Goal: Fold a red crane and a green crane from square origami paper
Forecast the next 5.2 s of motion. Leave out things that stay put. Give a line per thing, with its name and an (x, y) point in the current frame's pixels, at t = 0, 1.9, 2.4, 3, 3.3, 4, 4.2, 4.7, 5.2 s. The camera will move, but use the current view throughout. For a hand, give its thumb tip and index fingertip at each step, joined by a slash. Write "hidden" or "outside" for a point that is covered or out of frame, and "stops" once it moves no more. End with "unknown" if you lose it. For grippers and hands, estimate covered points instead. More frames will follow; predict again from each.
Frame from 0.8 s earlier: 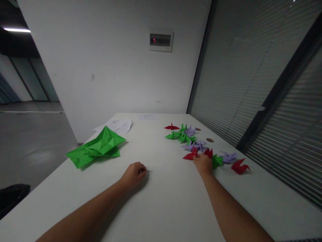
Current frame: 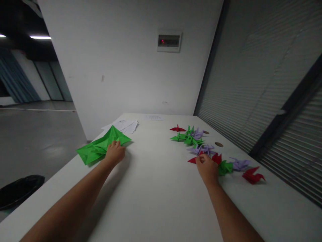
creased green origami sheet: (114, 138) (151, 176) (151, 176) (153, 176) (153, 176) (153, 175) stops
left hand: (124, 151)/(124, 153) (151, 184)/(151, 170) (147, 182)/(145, 165) (145, 180)/(143, 162) (144, 180)/(142, 162) unknown
right hand: (198, 157)/(198, 160) (148, 181)/(149, 167) (154, 185)/(158, 166) unknown

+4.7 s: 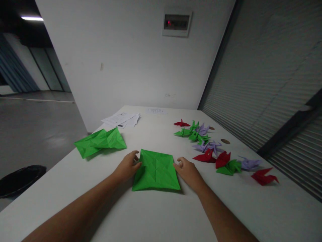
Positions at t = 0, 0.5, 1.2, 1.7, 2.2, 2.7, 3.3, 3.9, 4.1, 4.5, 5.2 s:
creased green origami sheet: (156, 170) (157, 171) (158, 165) (157, 165) (155, 168) (156, 162) (158, 162) (157, 160) (158, 161) (157, 165) (158, 166)
left hand: (140, 162)/(140, 153) (140, 168)/(142, 156) (142, 162)/(138, 159) (142, 162)/(138, 160) (139, 157)/(136, 151) (137, 156)/(131, 156) (139, 159)/(138, 155) (138, 157)/(137, 153) (138, 157)/(137, 153) (138, 155)/(137, 155) (135, 154)/(135, 156)
right hand: (174, 164)/(175, 162) (170, 170)/(173, 171) (172, 165)/(175, 166) (171, 165)/(174, 167) (170, 169)/(170, 168) (174, 161)/(182, 161) (176, 160)/(176, 157) (178, 159)/(177, 154) (178, 158)/(177, 153) (178, 157)/(177, 157) (180, 155)/(182, 158)

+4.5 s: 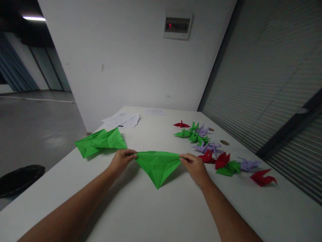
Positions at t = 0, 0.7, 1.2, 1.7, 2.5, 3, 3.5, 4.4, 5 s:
creased green origami sheet: (158, 165) (159, 166) (159, 167) (159, 166) (157, 174) (157, 175) (157, 174) stops
left hand: (139, 155)/(138, 155) (137, 154)/(137, 156) (136, 153)/(136, 156) (136, 153)/(135, 155) (135, 161)/(137, 161) (148, 182)/(155, 176) (150, 182)/(159, 176) stops
right hand: (179, 158)/(178, 157) (181, 156)/(183, 159) (182, 156)/(181, 157) (180, 158)/(183, 158) (176, 166)/(177, 164) (175, 169)/(177, 166) (157, 180)/(154, 165) (165, 169)/(169, 155) (155, 188)/(155, 166)

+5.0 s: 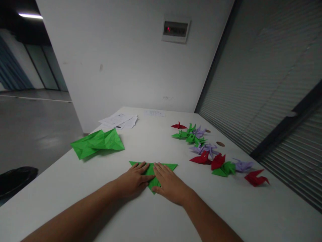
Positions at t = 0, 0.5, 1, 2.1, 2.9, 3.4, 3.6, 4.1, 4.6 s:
creased green origami sheet: (153, 174) (154, 172) (154, 172) (154, 173) (151, 156) (153, 166) (152, 171) (152, 174) (152, 171)
left hand: (145, 185)/(155, 176) (145, 178)/(149, 170) (141, 176)/(143, 166) (141, 174)/(144, 169) (141, 157)/(139, 166) (144, 161)/(145, 164) (140, 158)/(138, 158) (132, 164)/(133, 160) (129, 164)/(131, 164)
right hand: (152, 190)/(152, 167) (161, 175)/(163, 161) unknown

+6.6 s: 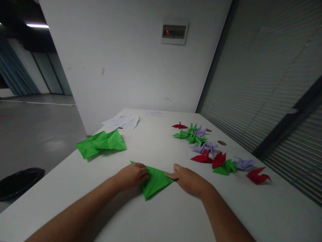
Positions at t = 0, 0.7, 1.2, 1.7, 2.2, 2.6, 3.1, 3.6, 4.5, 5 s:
creased green origami sheet: (152, 179) (153, 179) (153, 179) (153, 177) (152, 175) (151, 175) (154, 173) (160, 168) stops
left hand: (149, 178)/(149, 178) (151, 191)/(158, 176) (151, 191)/(156, 176) (146, 185)/(147, 165) (144, 181)/(144, 162) (143, 177)/(144, 159) (140, 159)/(141, 153) (146, 179)/(153, 176) (140, 173)/(146, 171) unknown
right hand: (174, 178)/(172, 176) (157, 178)/(153, 166) (152, 193)/(152, 169) (157, 194)/(159, 167) (164, 188)/(166, 164) (161, 187)/(158, 167) (164, 173)/(165, 178) (168, 167)/(170, 154) (179, 167)/(179, 165) (178, 165)/(180, 161)

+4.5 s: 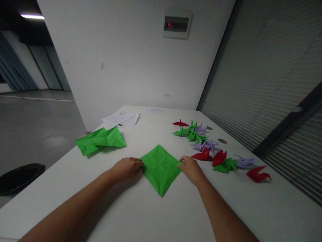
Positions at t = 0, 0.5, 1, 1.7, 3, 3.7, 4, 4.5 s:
right hand: (179, 165)/(179, 163) (178, 163)/(180, 159) (166, 173)/(164, 162) (169, 172)/(166, 162) (170, 176)/(167, 162) (178, 170)/(167, 163) (173, 169)/(166, 162) (168, 170)/(166, 161)

